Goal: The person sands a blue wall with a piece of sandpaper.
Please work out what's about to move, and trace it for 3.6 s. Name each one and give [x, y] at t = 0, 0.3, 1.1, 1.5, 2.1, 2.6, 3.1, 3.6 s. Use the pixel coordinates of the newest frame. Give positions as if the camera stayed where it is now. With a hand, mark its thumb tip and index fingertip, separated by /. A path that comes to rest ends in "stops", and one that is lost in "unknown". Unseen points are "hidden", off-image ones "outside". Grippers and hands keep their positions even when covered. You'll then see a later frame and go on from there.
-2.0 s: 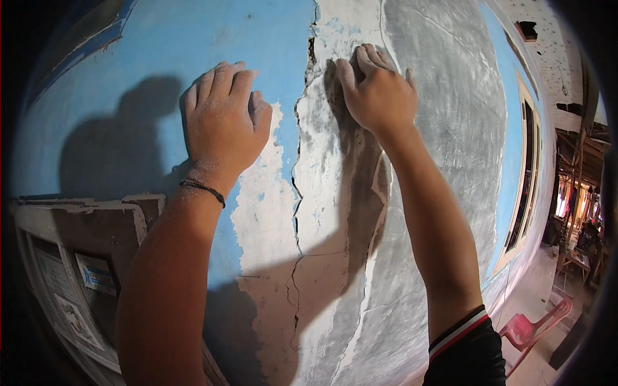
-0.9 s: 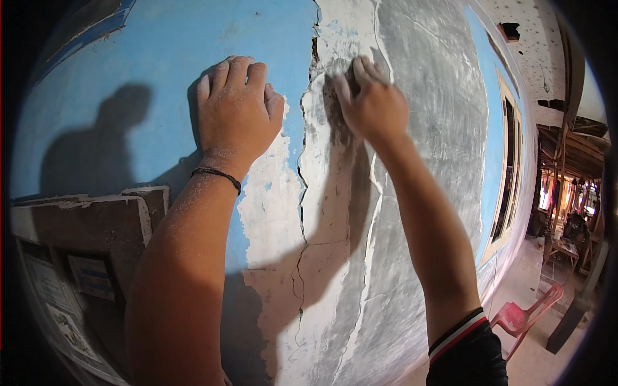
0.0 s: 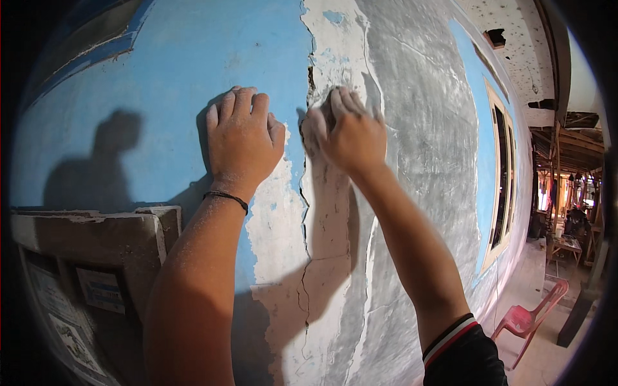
piece of brown sandpaper: [330, 108] [325, 160] [318, 354] [321, 304] [319, 304] [317, 299] [312, 308] [324, 315]
left hand: [261, 118]/[257, 98] [262, 116]/[258, 96] [252, 113]/[249, 98] [252, 110]/[249, 96] unknown
right hand: [312, 121]/[335, 99] [299, 177]/[326, 144] [301, 371]/[313, 346] [300, 325]/[314, 295] [298, 319]/[315, 286] [296, 313]/[312, 281] [289, 318]/[304, 288] [304, 327]/[314, 299]

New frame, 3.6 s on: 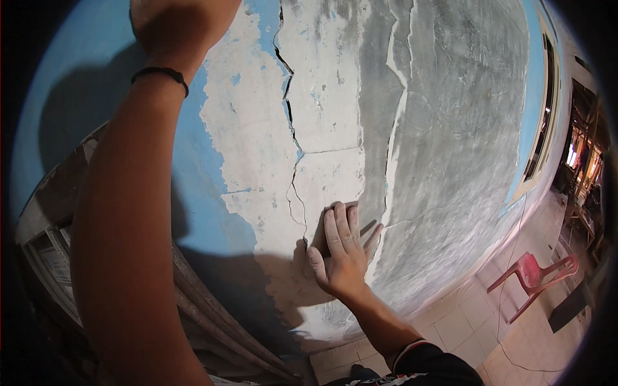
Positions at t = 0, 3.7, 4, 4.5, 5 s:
piece of brown sandpaper: [336, 225] [326, 179] [311, 56] [314, 35] [310, 19]
right hand: [310, 240]/[325, 203] [283, 209]/[314, 157] [265, 87]/[307, 31] [280, 47]/outside [257, 47]/outside

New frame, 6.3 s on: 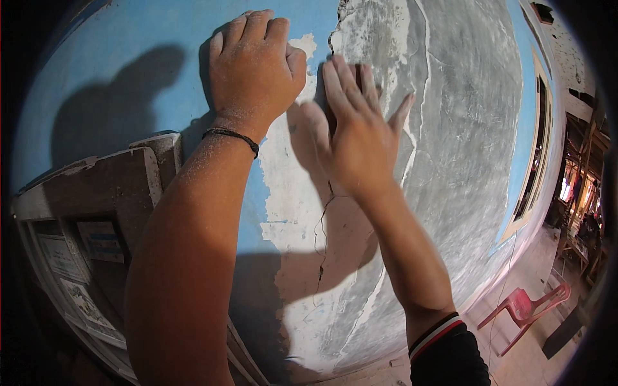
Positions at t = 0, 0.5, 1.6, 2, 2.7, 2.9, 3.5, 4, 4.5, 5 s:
piece of brown sandpaper: [340, 92] [348, 81] [355, 131] [351, 110] [353, 66] [336, 100] [344, 63] [356, 39] [359, 43] [362, 40]
left hand: [281, 43]/[285, 18] [274, 44]/[278, 19] [276, 46]/[279, 22] [278, 50]/[274, 27] [282, 47]/[283, 23] [275, 50]/[276, 25] [282, 50]/[282, 28] stops
right hand: [298, 107]/[332, 67] [309, 91]/[340, 55] [318, 138]/[352, 103] [316, 123]/[349, 87] [320, 75]/[353, 50] [308, 117]/[338, 82] [322, 74]/[342, 41] [334, 43]/[361, 21] [340, 51]/[359, 27] [338, 46]/[364, 23]

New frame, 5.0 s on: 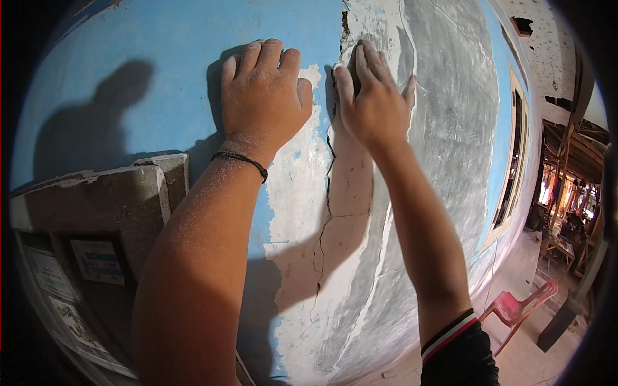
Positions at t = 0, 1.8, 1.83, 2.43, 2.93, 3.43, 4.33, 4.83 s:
piece of brown sandpaper: [359, 69] [347, 157] [347, 145] [357, 89] [355, 107] [349, 128] stops
left hand: [287, 75]/[290, 53] [265, 75]/[276, 59] [266, 75]/[277, 59] [271, 71]/[280, 55] [268, 68]/[278, 53] [269, 70]/[274, 56] stops
right hand: [338, 75]/[360, 52] [320, 172]/[342, 138] [322, 153]/[344, 121] [327, 101]/[350, 84] [325, 120]/[351, 96] [321, 129]/[346, 108] [316, 134]/[343, 111] [320, 136]/[343, 107]

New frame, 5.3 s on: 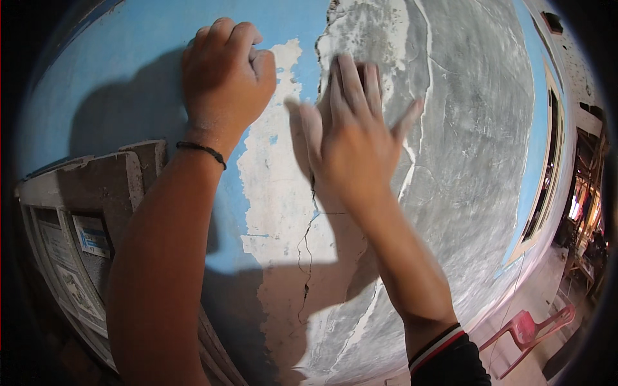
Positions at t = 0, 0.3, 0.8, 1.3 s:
piece of brown sandpaper: [348, 92] [356, 137] [344, 297] [366, 361]
left hand: [252, 51]/[255, 42] [247, 51]/[253, 39] [241, 64]/[251, 45] outside
right hand: [307, 106]/[342, 79] [323, 156]/[344, 122] [342, 323]/[339, 298] [370, 365]/[376, 342]

